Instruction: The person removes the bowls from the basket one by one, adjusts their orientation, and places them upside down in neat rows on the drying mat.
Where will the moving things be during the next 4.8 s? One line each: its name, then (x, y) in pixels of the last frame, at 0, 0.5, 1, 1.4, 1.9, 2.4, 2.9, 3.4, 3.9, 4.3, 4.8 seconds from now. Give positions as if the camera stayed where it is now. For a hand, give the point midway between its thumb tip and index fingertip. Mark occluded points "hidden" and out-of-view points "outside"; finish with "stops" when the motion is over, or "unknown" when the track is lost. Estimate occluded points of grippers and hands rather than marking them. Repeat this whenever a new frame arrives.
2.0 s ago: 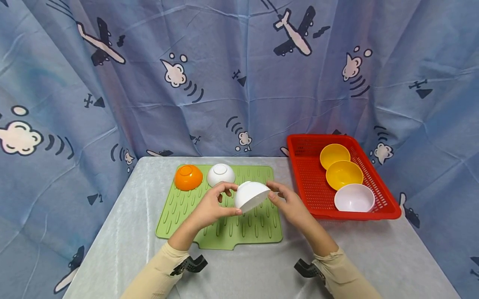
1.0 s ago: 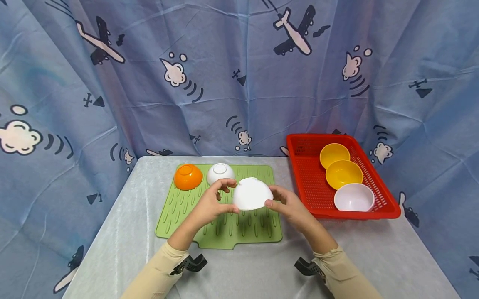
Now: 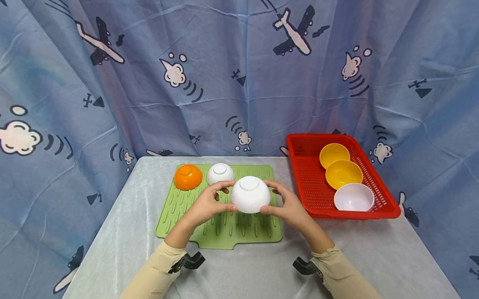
white bowl: (251, 194) (248, 196) (248, 193) (249, 179) (252, 174) (252, 176) stops
left hand: (245, 196) (244, 196) (244, 192) (247, 177) (251, 171) (251, 174) (252, 176) (256, 171) (262, 171) stops
right hand: (269, 195) (267, 197) (266, 194) (268, 181) (269, 175) (269, 177) (270, 179) (271, 178) (270, 178) (268, 180) (271, 184)

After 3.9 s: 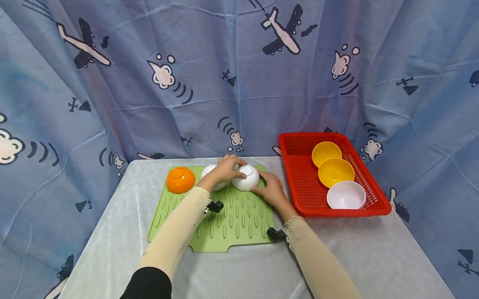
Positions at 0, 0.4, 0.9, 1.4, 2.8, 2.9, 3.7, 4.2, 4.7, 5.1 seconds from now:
white bowl: (346, 196) (346, 196) (346, 196) (346, 196) (346, 196) (346, 198) (343, 197) (342, 196) (336, 188) (316, 184)
right hand: (263, 179) (261, 180) (263, 185) (307, 177) (355, 195) (354, 195) (351, 195) (350, 194) (345, 187) (325, 182)

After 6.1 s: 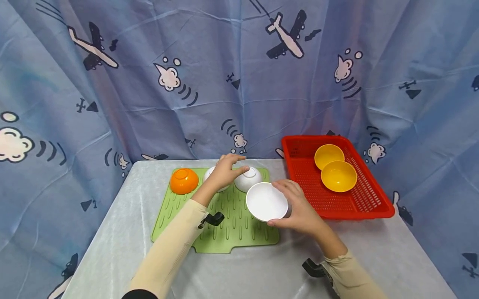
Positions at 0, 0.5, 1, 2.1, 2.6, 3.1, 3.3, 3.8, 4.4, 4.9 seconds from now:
white bowl: (267, 202) (262, 203) (256, 206) (248, 201) (250, 204) (251, 204) (251, 204) (247, 204) (241, 204) (220, 206)
left hand: (256, 163) (248, 185) (250, 212) (242, 204) (247, 210) (247, 208) (244, 206) (242, 206) (237, 204) (216, 205)
right hand: (277, 203) (272, 205) (267, 207) (275, 194) (269, 199) (268, 202) (268, 201) (266, 203) (258, 204) (236, 205)

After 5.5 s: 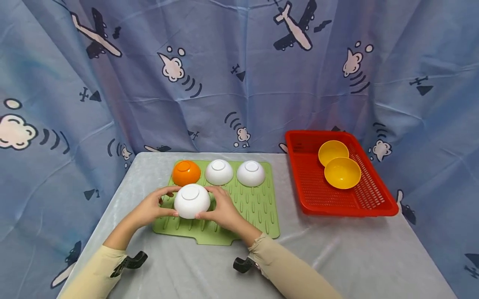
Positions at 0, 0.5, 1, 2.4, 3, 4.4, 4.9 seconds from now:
white bowl: (192, 201) (180, 201) stops
left hand: (189, 200) (178, 201) (175, 203) (186, 196) stops
right hand: (208, 201) (196, 200) (193, 202) (194, 203) (203, 200) (336, 163) (343, 168)

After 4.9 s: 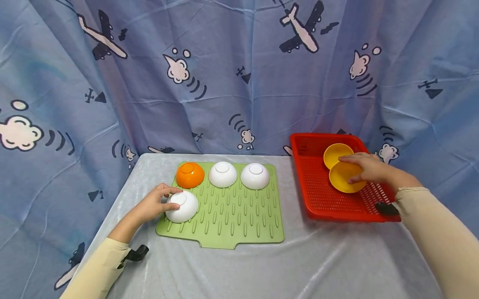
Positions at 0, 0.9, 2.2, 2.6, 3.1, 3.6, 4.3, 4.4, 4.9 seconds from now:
yellow bowl: (347, 177) (346, 176) (343, 162) (336, 160) (317, 168) (296, 177) (266, 186) (264, 188) (255, 194)
left hand: (190, 200) (190, 200) (189, 200) (190, 200) (190, 199) (189, 199) (215, 185) (221, 184) (244, 194)
right hand: (349, 171) (355, 176) (352, 162) (345, 160) (328, 169) (307, 178) (277, 188) (274, 190) (267, 195)

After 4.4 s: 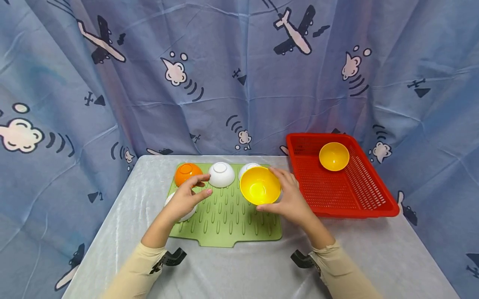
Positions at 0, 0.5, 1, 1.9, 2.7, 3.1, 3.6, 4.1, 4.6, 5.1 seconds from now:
yellow bowl: (260, 186) (252, 192) (250, 195) (247, 193) (245, 194) (246, 194) (248, 191) (244, 195) (239, 193) (234, 195)
left hand: (219, 183) (241, 192) (245, 201) (241, 195) (244, 199) (245, 199) (241, 191) (239, 196) (234, 195) (229, 194)
right hand: (271, 187) (263, 193) (261, 196) (268, 186) (264, 191) (263, 193) (265, 191) (261, 195) (258, 195) (252, 197)

